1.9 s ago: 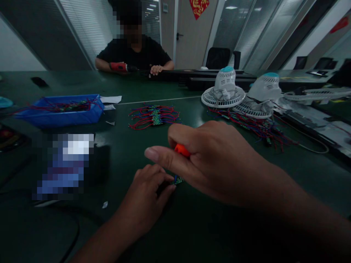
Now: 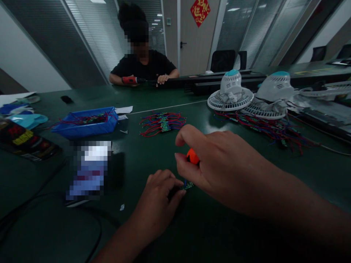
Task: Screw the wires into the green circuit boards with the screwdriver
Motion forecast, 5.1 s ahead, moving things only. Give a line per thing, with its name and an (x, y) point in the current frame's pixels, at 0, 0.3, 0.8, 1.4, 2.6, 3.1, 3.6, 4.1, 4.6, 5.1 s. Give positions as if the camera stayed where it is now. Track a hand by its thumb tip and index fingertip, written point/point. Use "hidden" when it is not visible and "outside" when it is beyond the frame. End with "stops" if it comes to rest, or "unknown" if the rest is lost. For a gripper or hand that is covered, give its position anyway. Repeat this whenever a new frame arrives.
right hand: (179, 156)/(178, 146) (181, 160)/(180, 147) (179, 155)/(184, 152) (177, 159)/(189, 156) (179, 157)/(183, 154) (183, 161)/(183, 153) (182, 159)/(185, 154) (177, 164)/(186, 157) (183, 159)/(182, 149) (173, 160)/(192, 161)

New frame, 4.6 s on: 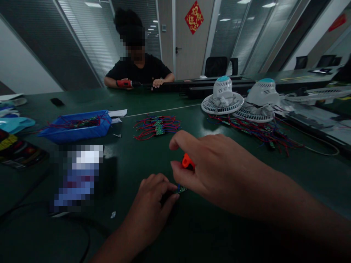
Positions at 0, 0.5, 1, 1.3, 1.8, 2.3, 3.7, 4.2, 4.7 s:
right hand: (175, 163)/(174, 153) (164, 164)/(184, 164) (174, 165)/(174, 154) (166, 162)/(180, 159) (175, 164)/(173, 149) (175, 157)/(180, 156) (178, 167)/(176, 154) (178, 161)/(179, 154) (163, 169)/(183, 161)

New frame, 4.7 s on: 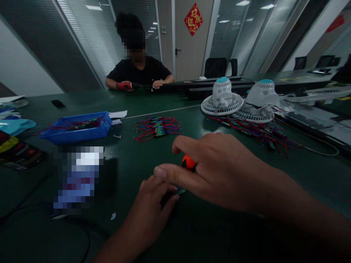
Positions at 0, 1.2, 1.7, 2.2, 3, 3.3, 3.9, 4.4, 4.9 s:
right hand: (162, 170)/(183, 162) (176, 161)/(177, 154) (166, 169)/(174, 154) (177, 162)/(172, 148) (176, 161)/(178, 156) (179, 169)/(173, 154) (179, 171)/(190, 169) (176, 161)/(178, 156) (179, 165)/(175, 162)

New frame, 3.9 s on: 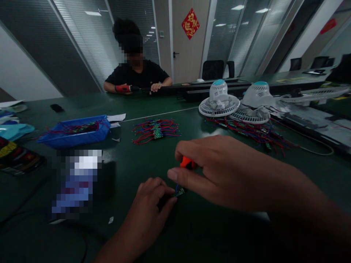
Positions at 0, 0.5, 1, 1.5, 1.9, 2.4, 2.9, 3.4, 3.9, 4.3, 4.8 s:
orange and black screwdriver: (187, 164) (183, 163) (182, 165) (185, 163) (185, 167) (185, 164) (184, 164) (183, 163) (182, 162) (182, 163) (182, 179)
right hand: (174, 173)/(186, 171) (171, 164)/(174, 158) (174, 168)/(171, 164) (172, 163)/(171, 153) (178, 172)/(170, 160) (172, 164)/(174, 159) (175, 173)/(173, 161) (173, 166)/(175, 161) (160, 167)/(177, 163) (173, 172)/(167, 150) (162, 192)/(176, 180)

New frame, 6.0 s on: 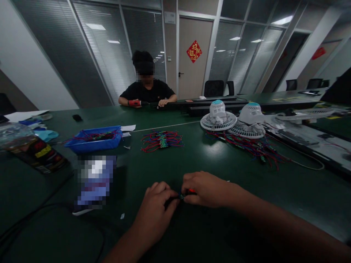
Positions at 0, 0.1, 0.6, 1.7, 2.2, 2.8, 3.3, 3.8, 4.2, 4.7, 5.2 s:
orange and black screwdriver: (191, 191) (190, 193) hidden (193, 201) (195, 199) (196, 198) (196, 197) (196, 197) (195, 198) (194, 200) (207, 177)
green circuit board with red and blue wires: (181, 197) (180, 196) (180, 196) (185, 202) (183, 201) (183, 204) (180, 205) (180, 204) (181, 204) (180, 206) (173, 178)
left hand: (175, 199)/(180, 200) (175, 199)/(180, 200) (175, 199)/(179, 200) (181, 200)/(184, 208) (180, 204)/(183, 205) (183, 213)/(183, 204) (175, 215)/(181, 205) (172, 210)/(178, 193) (176, 208)/(179, 207) (176, 209)/(178, 209) (168, 181)/(171, 181)
right hand: (187, 202)/(185, 197) (187, 200)/(185, 197) (186, 200)/(185, 197) (189, 210)/(188, 205) (190, 211)/(188, 204) (190, 207)/(183, 205) (189, 209)/(182, 205) (188, 209)/(183, 204) (189, 212)/(183, 206) (189, 208)/(184, 209) (196, 183)/(194, 179)

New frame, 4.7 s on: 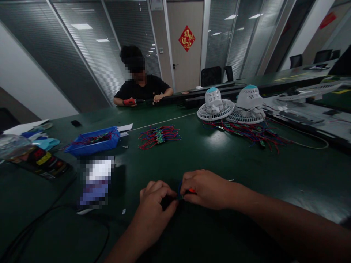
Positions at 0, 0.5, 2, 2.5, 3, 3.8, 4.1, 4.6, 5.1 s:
orange and black screwdriver: (191, 191) (203, 167) hidden (317, 168) (239, 158) (210, 179) (200, 186) (177, 166) (179, 165)
green circuit board with red and blue wires: (179, 197) (172, 172) (160, 145) stops
green circuit board with red and blue wires: hidden hidden hidden (293, 167) (217, 152) (219, 142) (184, 190) stops
green circuit board with red and blue wires: hidden hidden hidden (244, 142) (191, 159) (215, 142) (224, 136) hidden hidden
left hand: (174, 201)/(177, 200) (165, 175)/(169, 175) unknown
right hand: (187, 199)/(182, 200) (191, 175)/(190, 171) (263, 148)/(265, 145) (299, 170)/(308, 173) (227, 157)/(231, 163) (214, 150)/(220, 150) (195, 188)/(195, 188) (182, 145)/(176, 142) (184, 146)/(178, 144)

